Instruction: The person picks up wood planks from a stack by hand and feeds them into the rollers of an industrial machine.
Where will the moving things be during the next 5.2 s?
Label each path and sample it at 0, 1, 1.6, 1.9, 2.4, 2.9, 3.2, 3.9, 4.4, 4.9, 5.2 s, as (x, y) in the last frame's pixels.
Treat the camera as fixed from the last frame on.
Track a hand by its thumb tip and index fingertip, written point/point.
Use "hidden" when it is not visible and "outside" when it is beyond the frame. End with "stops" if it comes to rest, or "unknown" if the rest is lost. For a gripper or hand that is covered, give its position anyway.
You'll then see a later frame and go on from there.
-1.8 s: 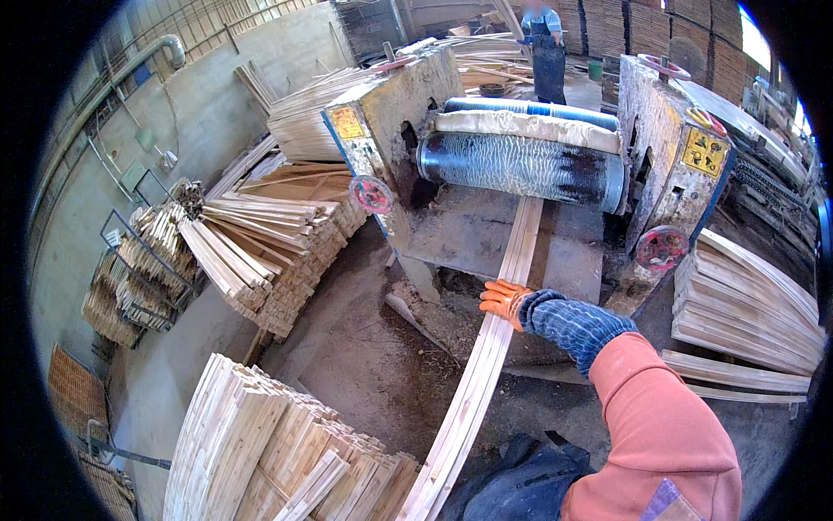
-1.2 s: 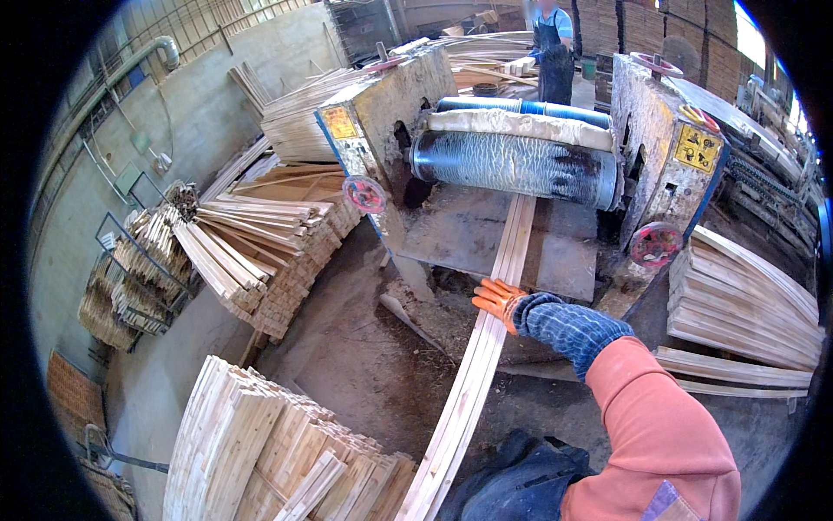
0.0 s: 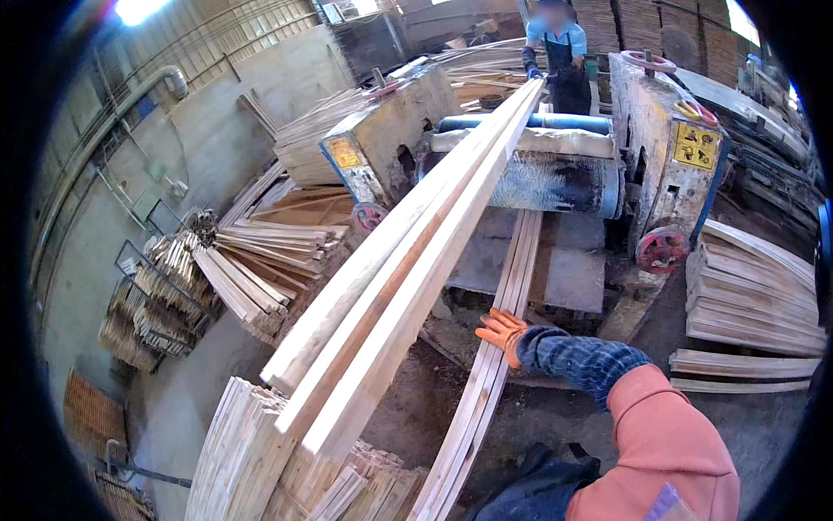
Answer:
bundle of pale wood planks: (492, 358) (497, 330) (374, 500) (374, 500) (374, 500) hidden hidden hidden hidden hidden hidden
bundle of pale planks with blue marks: (436, 221) (430, 260) (344, 421) (312, 462) (319, 476) (334, 488) (344, 473) (341, 477) (348, 478) (331, 473) outside
left hand: outside (498, 424)/(463, 393) outside unknown
right hand: (506, 353)/(480, 330) (453, 254)/(409, 250) (321, 501)/(273, 459) outside outside/(277, 477) outside outside outside/(289, 462) outside outside/(270, 509) outside

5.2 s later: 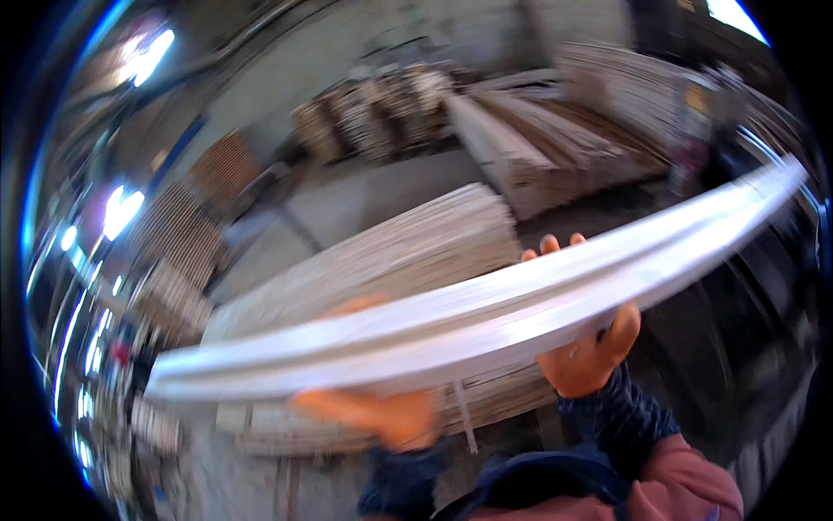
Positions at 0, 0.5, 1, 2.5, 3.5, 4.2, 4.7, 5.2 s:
bundle of pale planks with blue marks: (482, 319) (562, 305) (620, 297) (416, 357) (379, 355) (367, 388) (366, 374) (361, 365)
single long wood plank: hidden hidden hidden (414, 345) (383, 366) (383, 377) (397, 375) (397, 375)
left hand: (386, 379)/(321, 373) (218, 415)/(235, 373) (350, 346)/(377, 287) (469, 496)/(465, 503) (420, 363)/(421, 377) (432, 396)/(433, 400) (406, 405)/(429, 401) (435, 385)/(445, 384)
right hand: (650, 297)/(584, 236) (712, 252)/(661, 212) (718, 248)/(679, 216) (706, 279)/(691, 286) (481, 347)/(481, 332) (489, 343)/(478, 330) (494, 380)/(479, 370) (439, 376)/(441, 373)

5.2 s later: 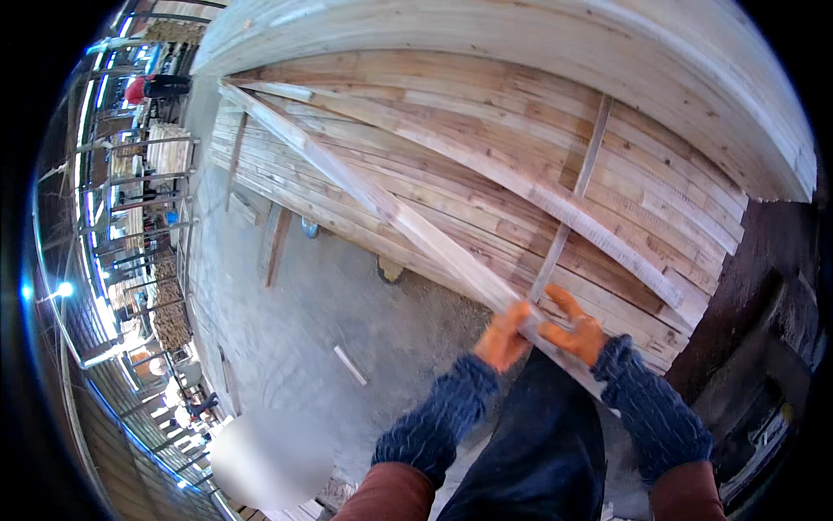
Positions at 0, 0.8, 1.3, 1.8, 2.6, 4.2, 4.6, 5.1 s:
bundle of pale planks with blue marks: (397, 219) (434, 294) outside hidden hidden hidden hidden hidden
left hand: (518, 312)/(535, 305) (477, 367)/(437, 309) (450, 316)/(473, 283) (576, 488)/(606, 471) (613, 509)/(652, 491) outside/(670, 520) (619, 482)/(633, 447) (655, 348)/(648, 311)
right hand: (535, 335)/(544, 291) (665, 497)/(690, 462) outside/(691, 502) outside/(730, 516) (695, 517)/(725, 504) outside outside/(703, 515) (748, 455)/(771, 424)

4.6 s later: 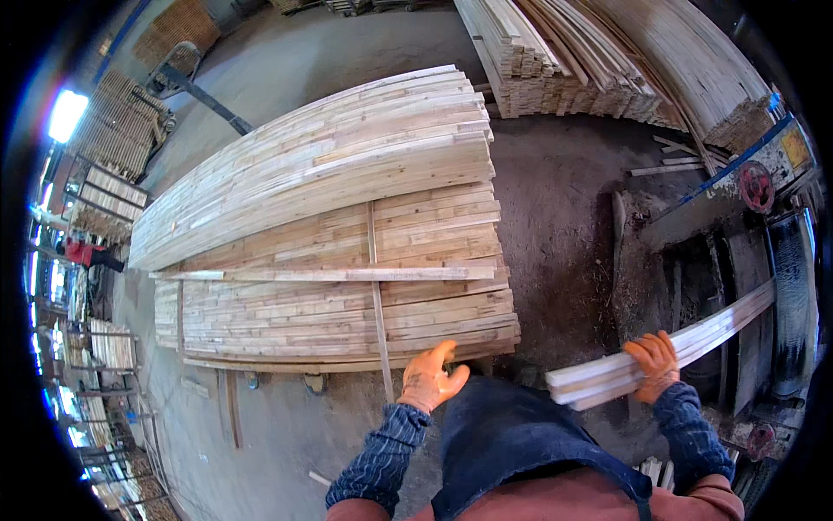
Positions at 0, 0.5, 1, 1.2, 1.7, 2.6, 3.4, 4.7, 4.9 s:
bundle of pale planks with blue marks: (709, 333) (730, 282) hidden hidden hidden hidden hidden hidden hidden
single long wood plank: (325, 275) (325, 275) (325, 275) (325, 275) (325, 275) (325, 275) (325, 275) (288, 302) (270, 307)
bundle of long pale planks: (338, 169) (338, 169) (357, 172) (355, 176) (340, 182) (326, 274) (363, 285) (292, 320) (277, 328)
left hand: (466, 369)/(452, 343) (436, 295)/(427, 284) (374, 167)/(378, 181) (382, 157)/(382, 165) (378, 165)/(378, 177) (372, 259)/(379, 264) (375, 274)/(363, 294) (376, 337)/(410, 314) (409, 343)/(434, 328)
right hand: (639, 381)/(629, 348) (583, 279)/(587, 249) (465, 155)/(485, 135) (477, 164)/(489, 134) (481, 163)/(473, 144) (525, 280)/(511, 260) (496, 294)/(478, 266) (464, 312)/(470, 308) (336, 320)/(339, 290)

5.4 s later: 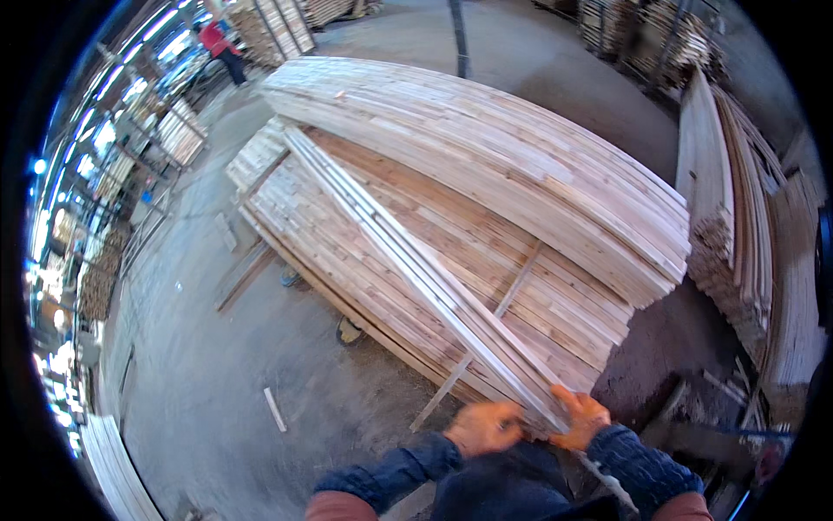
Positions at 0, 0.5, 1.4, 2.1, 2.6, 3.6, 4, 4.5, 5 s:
single long wood plank: (449, 287) (556, 423) outside (595, 510) (580, 495) (639, 517) outside outside hidden
bundle of long pale planks: (436, 297) (521, 427) (625, 519) (565, 494) (566, 488) (635, 520) outside outside hidden
left hand: (517, 434)/(520, 412) (452, 338)/(472, 320) (570, 519)/(606, 496) (511, 503)/(551, 479) outside/(606, 505) (532, 513)/(566, 487) outside/(605, 510) (461, 466)/(457, 454) (450, 399)/(450, 400)
right hand: (550, 440)/(558, 388) outside/(631, 505) outside/(641, 514) outside outside/(631, 519) outside/(639, 517) outside/(612, 507) outside (535, 436)/(548, 425)

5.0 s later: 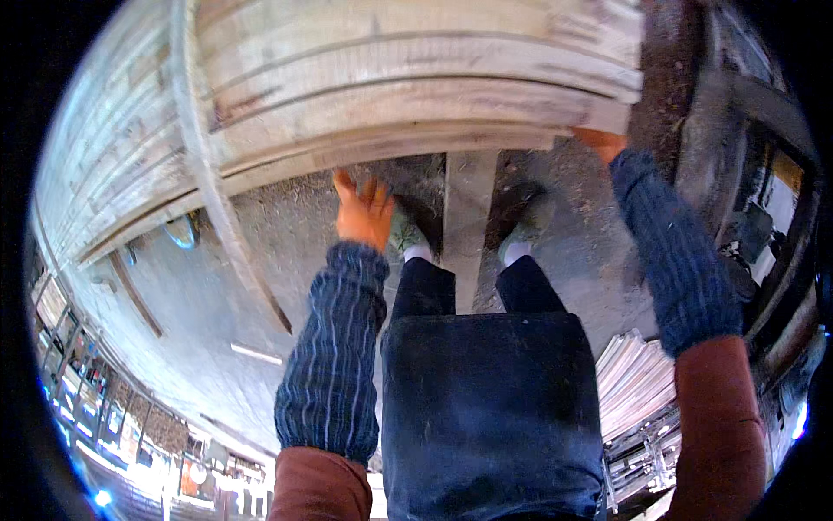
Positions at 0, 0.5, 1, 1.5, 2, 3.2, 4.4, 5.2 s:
bundle of brownish wood planks: (338, 156) (333, 171) (329, 186) (300, 201) (259, 272) (143, 449) (150, 517) hidden
left hand: (340, 180)/(358, 172) (312, 173)/(343, 142) (320, 189)/(349, 166) (292, 212)/(326, 172) (311, 284)/(337, 249) (173, 461)/(184, 402) (160, 412)/(180, 382) (120, 463)/(138, 408)
right hand: (560, 136)/(569, 105) (583, 135)/(588, 121) (583, 139)/(589, 133) (608, 187)/(602, 182) (467, 309)/(452, 246) outside/(374, 486) unknown

